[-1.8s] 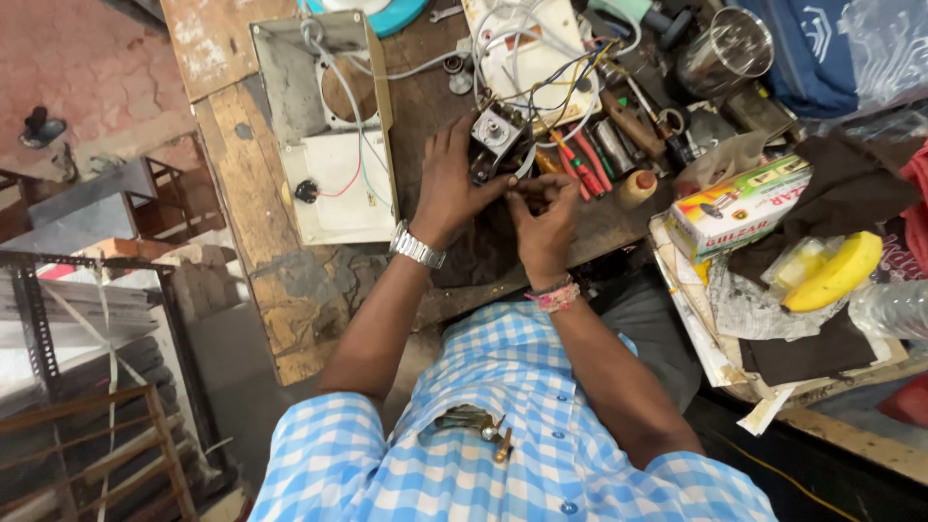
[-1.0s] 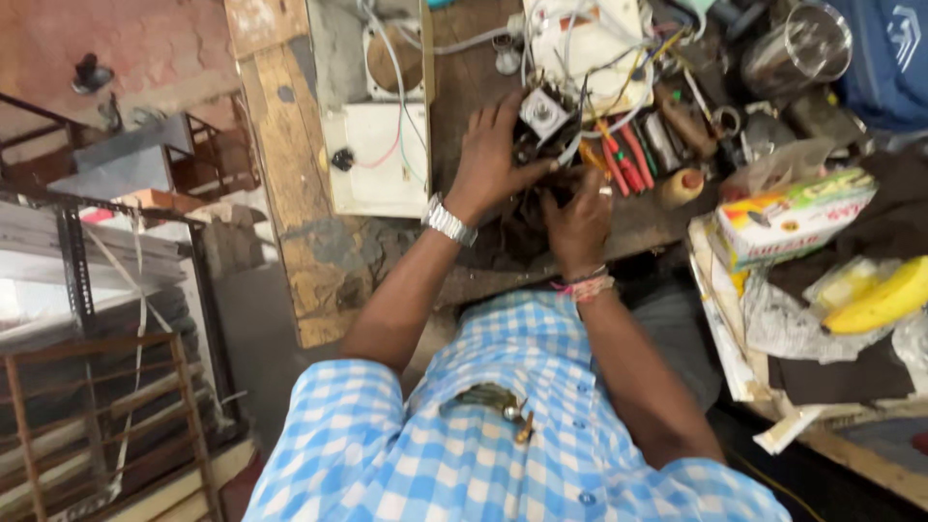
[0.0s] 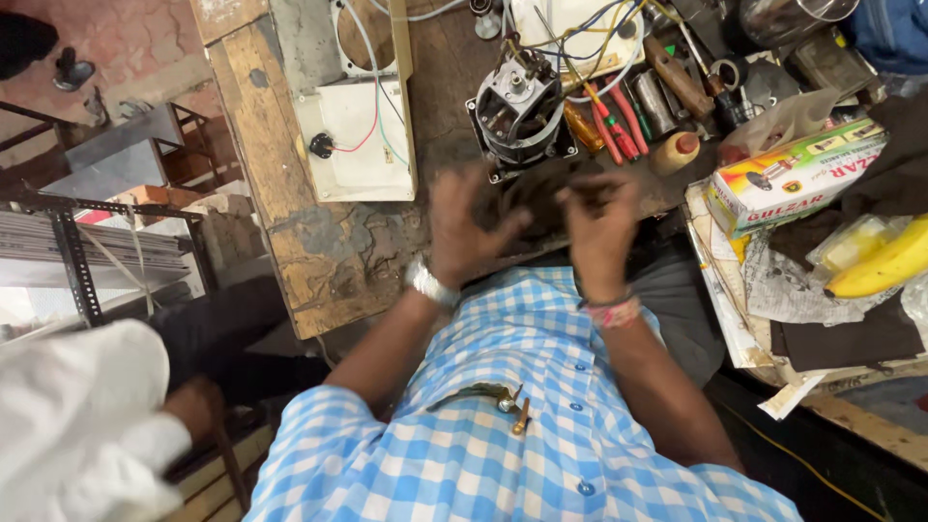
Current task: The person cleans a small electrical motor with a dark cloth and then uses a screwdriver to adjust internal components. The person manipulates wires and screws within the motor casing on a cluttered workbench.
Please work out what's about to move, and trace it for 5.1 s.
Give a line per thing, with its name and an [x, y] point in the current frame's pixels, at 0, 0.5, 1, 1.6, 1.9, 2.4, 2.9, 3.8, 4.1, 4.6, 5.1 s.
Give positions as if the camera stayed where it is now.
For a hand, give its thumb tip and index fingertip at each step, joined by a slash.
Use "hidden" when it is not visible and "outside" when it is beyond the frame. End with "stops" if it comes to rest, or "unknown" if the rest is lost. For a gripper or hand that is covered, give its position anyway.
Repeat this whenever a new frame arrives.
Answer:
dark cleaning cloth: [534, 200] [534, 200] [497, 206] [499, 216] [501, 216] [505, 211] [511, 210] [479, 220] [450, 222] [457, 241] [459, 215]
left hand: [523, 215]/[487, 161] [479, 149]/[471, 133] [471, 162]/[473, 135] [499, 185]/[494, 159] [502, 187]/[504, 171] [521, 195]/[518, 170] [515, 194]/[509, 171] [474, 207]/[470, 182] [433, 229]/[443, 204] [472, 201]/[454, 156] [466, 200]/[457, 175]
right hand: [569, 193]/[588, 183] [576, 196]/[592, 180] [568, 211]/[576, 192] [563, 216]/[568, 197] [565, 215]/[570, 196] [565, 214]/[571, 196] [566, 218]/[571, 199] [562, 221]/[565, 210] [553, 225]/[554, 212] [544, 228]/[546, 215] [598, 183]/[605, 162]

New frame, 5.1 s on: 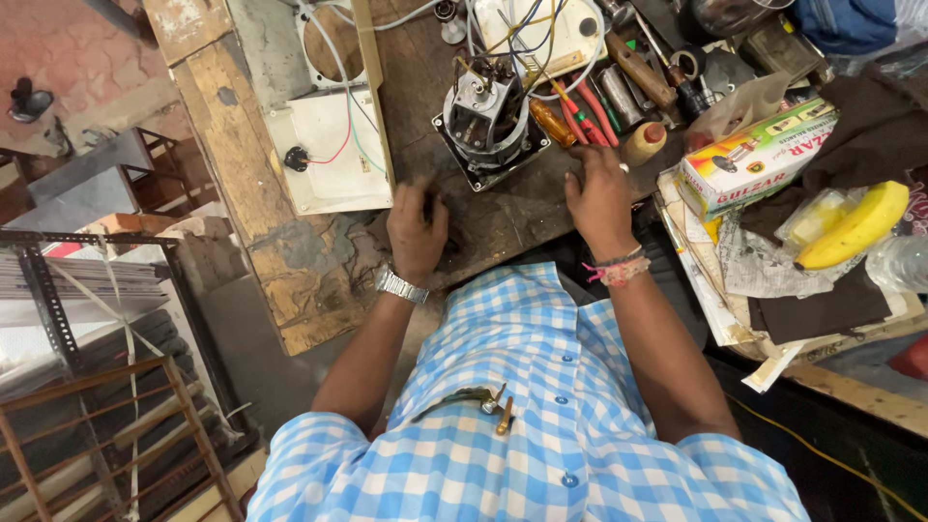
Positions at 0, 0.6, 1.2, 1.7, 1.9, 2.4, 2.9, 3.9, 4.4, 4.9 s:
dark cleaning cloth: [429, 215] [406, 220] [401, 220] [396, 227] [396, 228] [426, 241] stops
long black-handled screwdriver: [677, 78] [677, 78] [677, 78] [686, 54] [719, 15] [626, 232] [600, 228] [623, 209] [599, 194] [600, 174]
left hand: [440, 199]/[428, 175] [449, 211]/[439, 196] [455, 225]/[437, 200] [453, 224]/[436, 199] [455, 224]/[441, 201] [507, 232]/[515, 205] [486, 210]/[495, 202] [482, 229]/[484, 230] [459, 226]/[447, 229] [443, 203]/[426, 221]
right hand: [571, 174]/[576, 153] [562, 154]/[561, 126] [696, 84]/[703, 85] [693, 73]/[747, 19] [719, 47]/[746, 4] [705, 229]/[731, 207] [670, 237]/[706, 205] [666, 199]/[748, 165] [596, 191]/[624, 146] [594, 180]/[617, 128]

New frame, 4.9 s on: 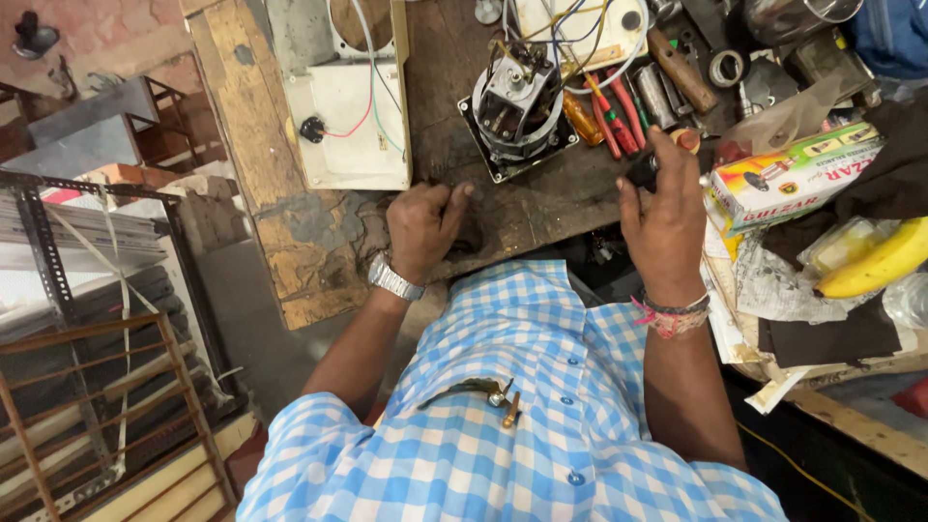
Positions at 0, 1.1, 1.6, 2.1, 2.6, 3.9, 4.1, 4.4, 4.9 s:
small electric motor: [516, 110] [529, 109] [524, 109] [527, 122] [525, 126] [528, 126] [529, 122] [530, 134] [522, 134]
long black-handled screwdriver: [641, 174] [641, 166] [643, 175] [620, 69] hidden [571, 37] [575, 68] [593, 12] [561, 31]
left hand: [466, 190]/[447, 207] [526, 109]/[528, 34] [527, 91]/[522, 43] [556, 114]/[575, 79] [555, 107]/[548, 95] [562, 107]/[564, 90] [563, 107]/[565, 93] [565, 113]/[562, 98] [566, 107]/[564, 91]
right hand: [625, 180]/[656, 128] [626, 175]/[662, 126] [620, 185]/[654, 139] [603, 92]/[642, 31] unknown

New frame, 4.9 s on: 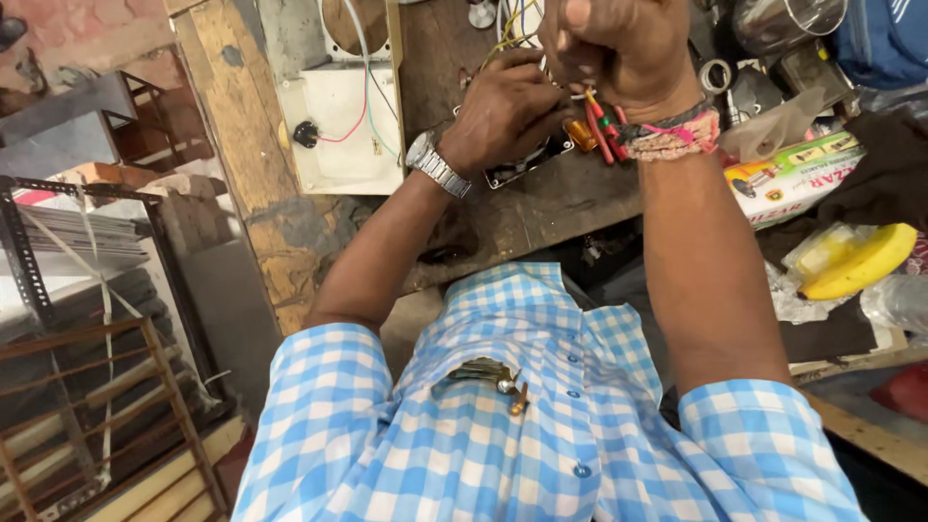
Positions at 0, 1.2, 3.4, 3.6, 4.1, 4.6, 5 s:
long black-handled screwdriver: [571, 51] hidden [578, 30] [572, 35] [573, 35] [569, 41] [564, 48]
right hand: [575, 5]/[566, 46] [530, 83]/[540, 23] [575, 48]/[603, 24] [571, 65]/[601, 40] [561, 57]/[603, 30] [550, 55]/[593, 36] [543, 52]/[571, 25]

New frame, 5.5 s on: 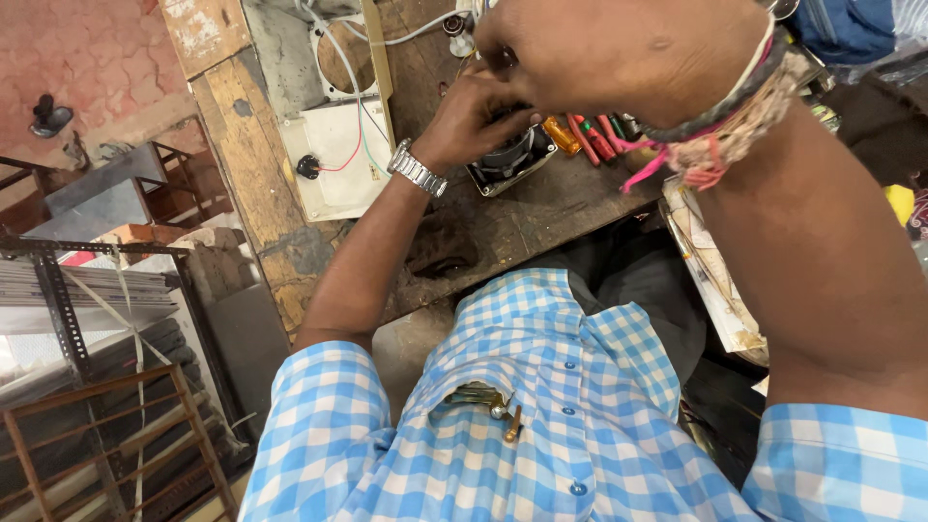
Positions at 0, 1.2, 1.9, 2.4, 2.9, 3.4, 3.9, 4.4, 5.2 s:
small electric motor: [509, 148] [506, 148] [506, 146] [508, 149] [506, 148] [501, 138] [500, 140] [503, 142] [489, 135]
long black-handled screwdriver: [505, 58] hidden hidden [511, 48] [486, 28] [468, 13] [475, 17] [480, 19] [641, 229]
left hand: [539, 121]/[540, 105] [536, 122]/[528, 112] [532, 120]/[533, 104] [536, 123]/[539, 105] [535, 123]/[538, 104] [517, 71]/[516, 76] [514, 70]/[510, 75] [520, 76]/[512, 81] [546, 229]/[560, 197]
right hand: [483, 76]/[486, 29] [493, 46]/[515, 2] [479, 69]/[484, 20] [497, 82]/[492, 23] [482, 62]/[505, 16] [541, 121]/[547, 108] [528, 140]/[533, 125] [531, 144]/[533, 126] [645, 262]/[663, 242]

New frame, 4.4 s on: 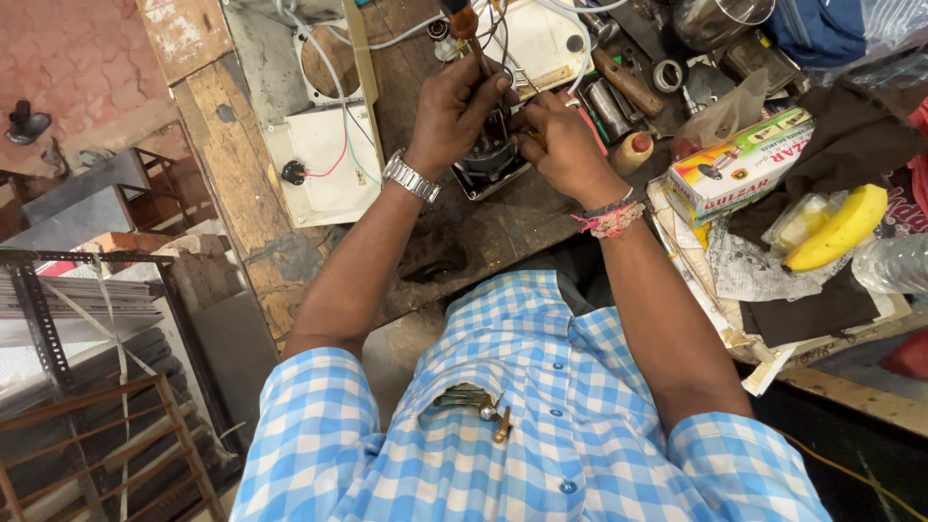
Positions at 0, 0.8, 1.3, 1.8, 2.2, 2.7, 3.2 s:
long black-handled screwdriver: [464, 25] [622, 230] [563, 209] [544, 171] stops
left hand: [504, 80]/[496, 85] [532, 231]/[545, 199] [487, 278]/[487, 262] [495, 283]/[502, 268] [555, 271]/[570, 243] [567, 293]/[577, 228] [480, 232]/[541, 224]
right hand: [517, 147]/[518, 130] [627, 262]/[645, 243] [567, 244]/[568, 223] [555, 253]/[547, 237] [552, 256]/[549, 228] [641, 210]/[559, 181] [470, 320]/[449, 265]

